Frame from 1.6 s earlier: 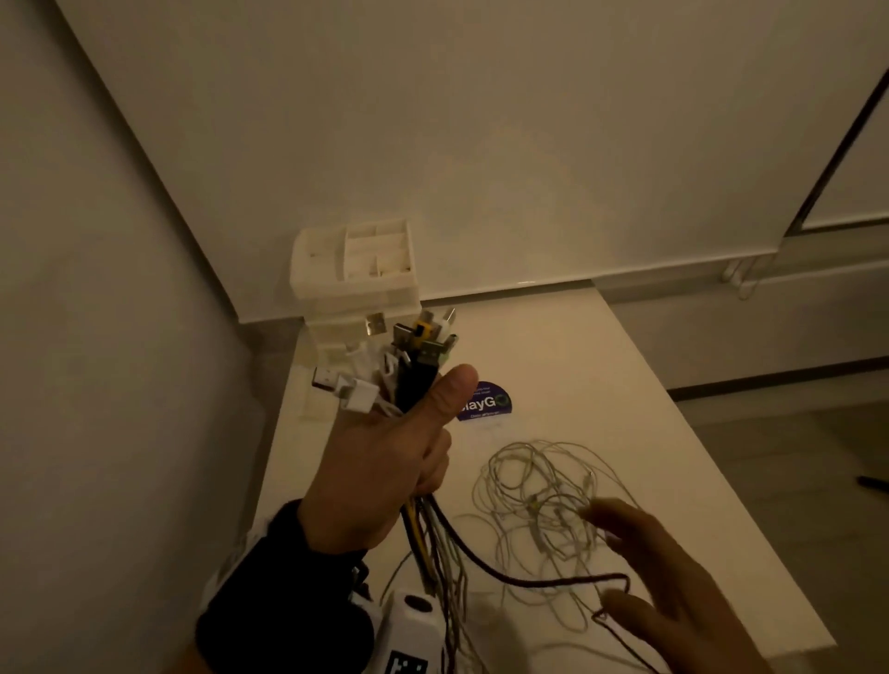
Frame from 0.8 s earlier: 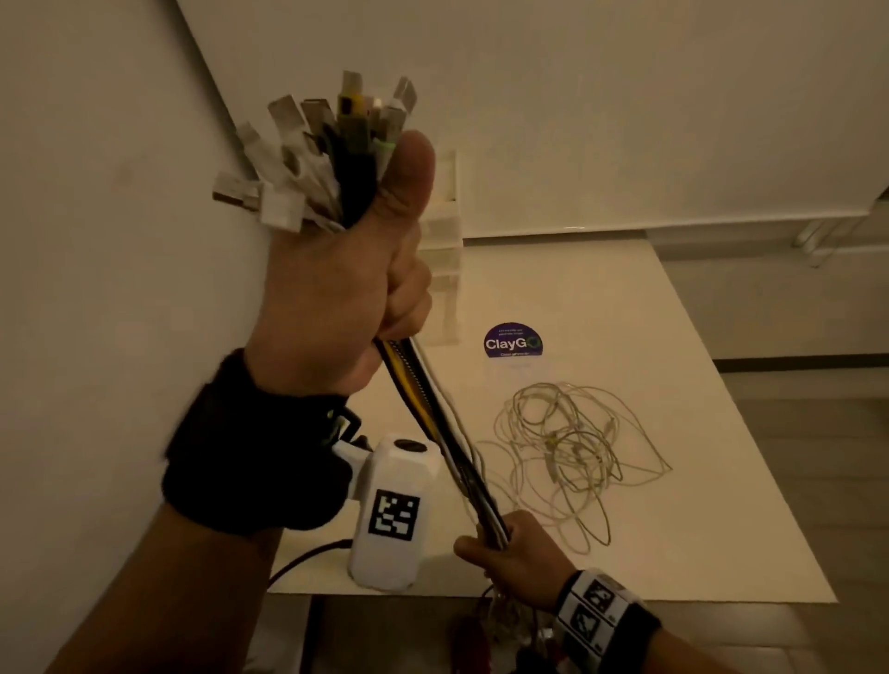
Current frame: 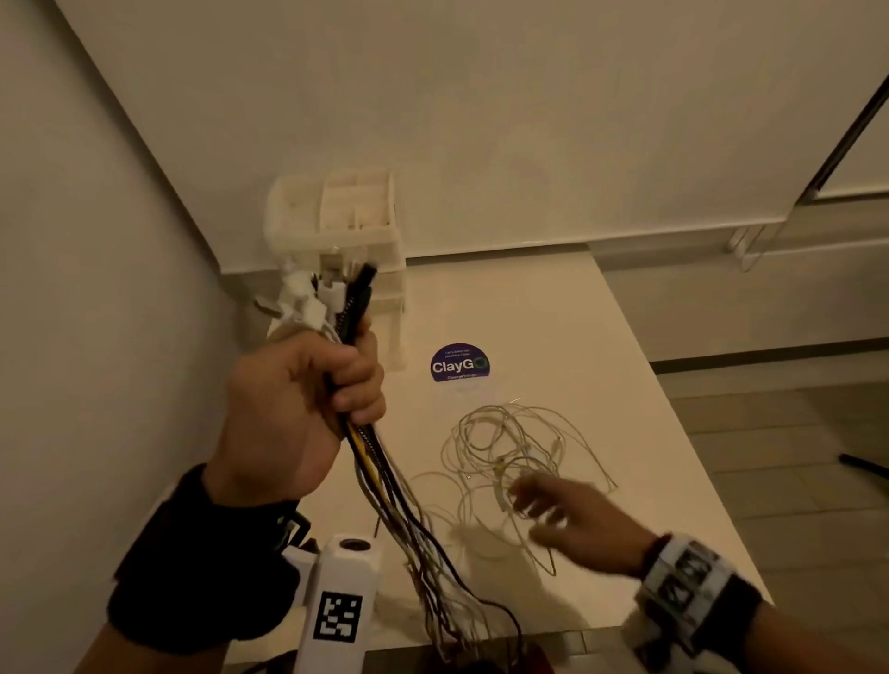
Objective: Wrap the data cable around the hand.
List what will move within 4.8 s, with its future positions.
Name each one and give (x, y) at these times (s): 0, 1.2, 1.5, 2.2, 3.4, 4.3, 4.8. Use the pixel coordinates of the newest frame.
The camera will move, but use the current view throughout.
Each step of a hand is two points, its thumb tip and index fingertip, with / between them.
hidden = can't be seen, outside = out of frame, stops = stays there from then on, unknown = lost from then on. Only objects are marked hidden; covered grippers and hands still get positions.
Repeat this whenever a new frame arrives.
bundle of data cables: (356, 424) (461, 385) (440, 373) (400, 397) (391, 367) (307, 349) (398, 379)
beige data cable: hidden (476, 350) (469, 368) (464, 359) (498, 333) (479, 290) (480, 291)
left hand: (352, 368)/(368, 339) (471, 292)/(472, 330) (422, 284)/(453, 327) (458, 328)/(454, 329) (426, 284)/(423, 279) (310, 243)/(317, 250) (426, 289)/(442, 271)
right hand: (527, 533)/(508, 495) (478, 377)/(442, 328) (478, 388)/(452, 363) (474, 326)/(500, 361) (516, 320)/(555, 345) (527, 327)/(555, 352) (495, 296)/(492, 325)

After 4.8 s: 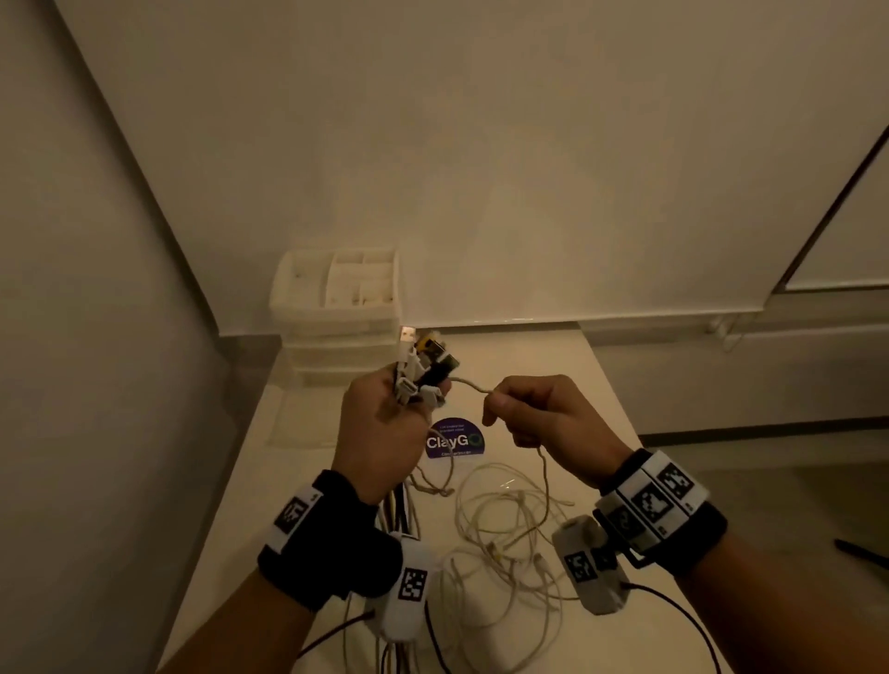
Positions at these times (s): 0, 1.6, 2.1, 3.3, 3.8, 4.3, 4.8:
bundle of data cables: (400, 479) (332, 614) (302, 591) (354, 513) (406, 519) (462, 500) (450, 475)
white data cable: hidden hidden hidden hidden (537, 594) (513, 453) (491, 485)
left hand: (431, 386)/(448, 374) (407, 489)/(352, 538) (271, 496)/(256, 554) (356, 354)/(329, 421) (419, 413)/(401, 457) (479, 397)/(458, 437) (431, 365)/(451, 402)
right hand: (497, 398)/(494, 425) outside/(510, 600) outside outside/(489, 621) (548, 607)/(550, 608) (508, 449)/(494, 446) (510, 497)/(492, 473)

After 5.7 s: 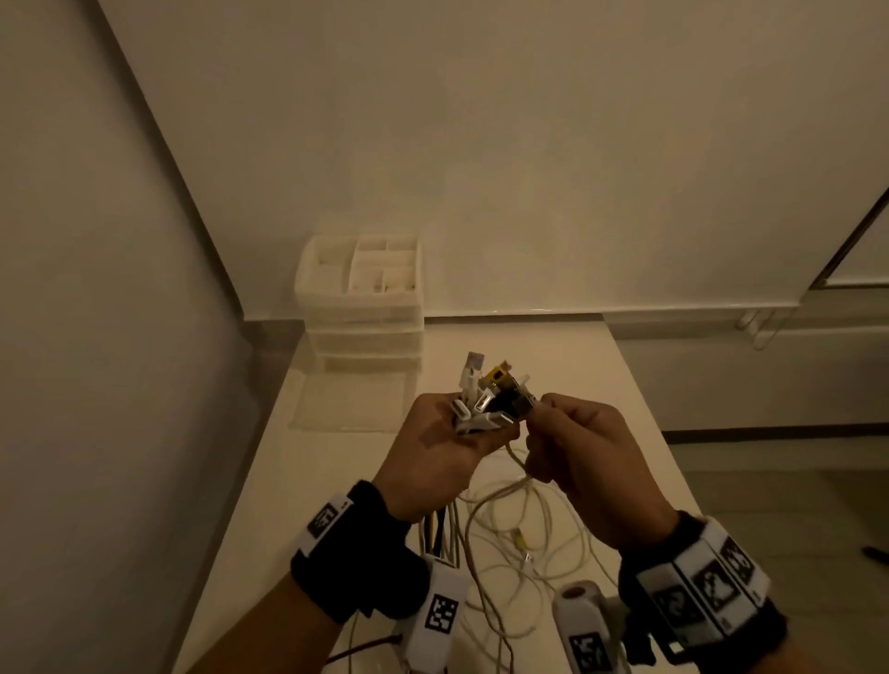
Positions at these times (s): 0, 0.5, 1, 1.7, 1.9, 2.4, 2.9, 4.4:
bundle of data cables: (442, 500) (335, 436) (464, 524) (384, 464) (441, 515) (390, 479) (401, 538) (385, 633)
white data cable: (520, 470) (486, 428) (553, 465) (526, 456) (541, 443) (499, 442) (519, 490) hidden
left hand: (513, 421)/(512, 427) (363, 323)/(365, 347) (548, 438)/(550, 424) (409, 356)/(407, 356) (512, 421)/(513, 422) (422, 371)/(420, 399) (478, 457)/(483, 458) (454, 524)/(408, 576)
right hand: (525, 406)/(543, 450) (554, 482)/(564, 533) (552, 423)/(583, 468) (575, 467)/(624, 515) (551, 440)/(592, 488) (545, 486)/(520, 510) (536, 507)/(555, 544) (325, 669)/(345, 667)

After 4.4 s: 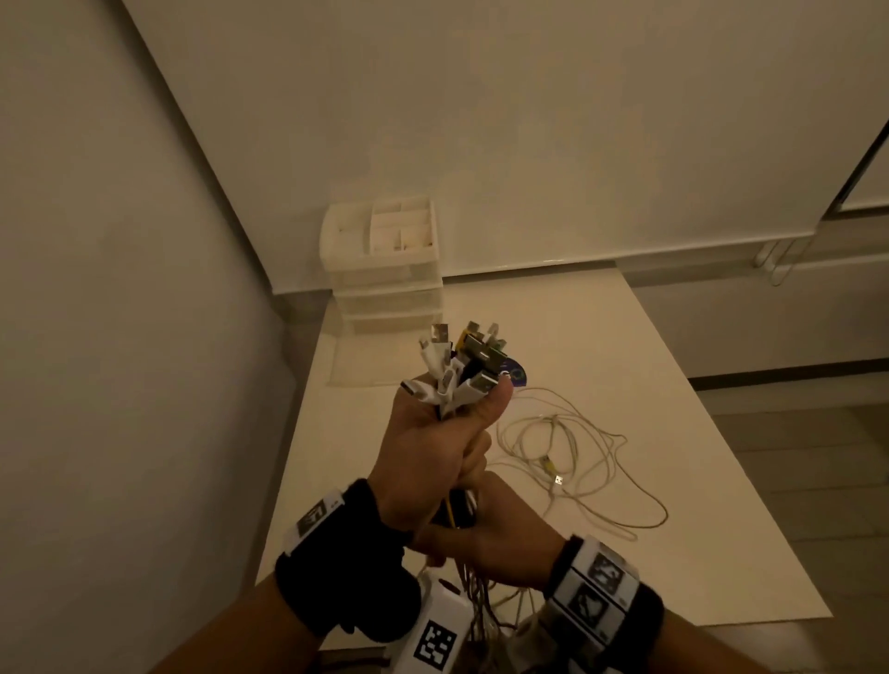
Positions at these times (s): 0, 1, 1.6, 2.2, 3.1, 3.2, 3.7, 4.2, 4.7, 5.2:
bundle of data cables: (456, 486) (426, 419) (447, 458) (480, 431) (508, 389) (478, 374) (477, 429) (477, 398) (467, 410) (444, 386)
long white data cable: (572, 459) (572, 459) (582, 459) (602, 404) (561, 348) (562, 365) (581, 341) (591, 314) (576, 322) (560, 310)
left hand: (509, 387)/(475, 426) (421, 242)/(391, 322) (467, 376)/(433, 395) (502, 363)/(488, 374) (485, 299)/(507, 333) (453, 287)/(474, 318) (550, 367)/(546, 351) (504, 312)/(510, 311) (492, 321)/(486, 311) (453, 283)/(449, 281)
right hand: (406, 527)/(421, 530) (469, 628)/(489, 624) (565, 501)/(577, 508) (570, 449)/(565, 459) (544, 395)/(540, 407) (552, 411)/(545, 436) (569, 378)/(613, 411) (590, 344)/(580, 381) (569, 349)/(609, 362) (568, 342)/(555, 364)

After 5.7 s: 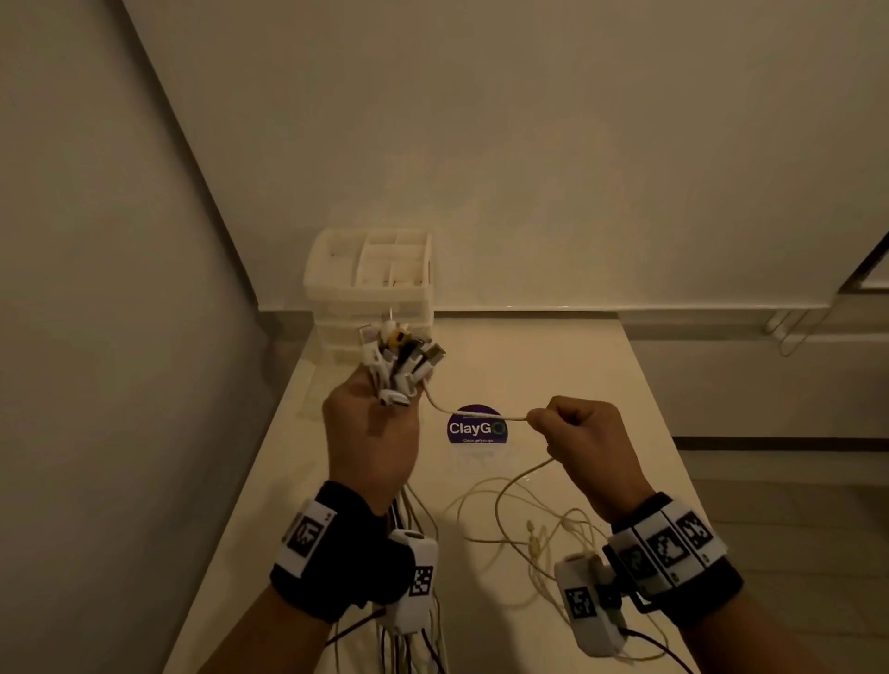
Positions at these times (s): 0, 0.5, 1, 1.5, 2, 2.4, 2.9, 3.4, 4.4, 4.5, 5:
bundle of data cables: (397, 486) (441, 488) (455, 487) (450, 476) (438, 486) (351, 424) (423, 477) (351, 435) (297, 456) (333, 479) (363, 534)
long white data cable: (511, 418) (540, 396) (520, 432) (510, 441) (508, 450) (484, 401) (505, 415) (479, 394) (452, 426) (470, 423) (466, 449)
left hand: (408, 369)/(413, 345) (500, 381)/(502, 365) (514, 387)/(509, 364) (497, 392)/(493, 381) (498, 392)/(500, 389) (365, 329)/(356, 353) (481, 395)/(486, 391) (377, 331)/(374, 323) (315, 336)/(313, 341) (363, 362)/(357, 373) (420, 426)/(434, 433)
right hand: (532, 416)/(558, 446) (543, 380)/(574, 413) (526, 385)/(551, 419) (511, 390)/(526, 423) (511, 396)/(522, 426) (520, 409)/(518, 444) (496, 372)/(501, 405) (515, 406)/(524, 445) (513, 431)/(526, 462) (513, 420)/(525, 446) (478, 399)/(510, 423)

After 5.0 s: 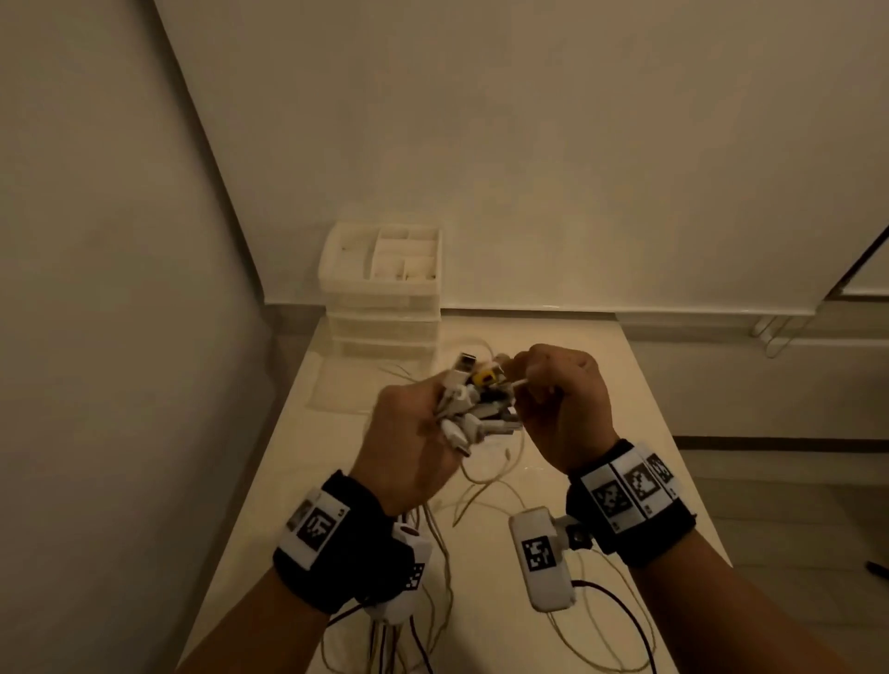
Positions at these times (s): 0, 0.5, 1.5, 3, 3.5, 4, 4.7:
bundle of data cables: (417, 500) (350, 438) (380, 440) hidden hidden hidden (382, 492)
long white data cable: (511, 424) (478, 378) (480, 375) hidden hidden hidden hidden
left hand: (468, 402)/(481, 409) (358, 325)/(354, 344) (368, 329)/(363, 320) unknown
right hand: (522, 378)/(551, 401) (520, 414)/(528, 445) (552, 413)/(543, 438) unknown

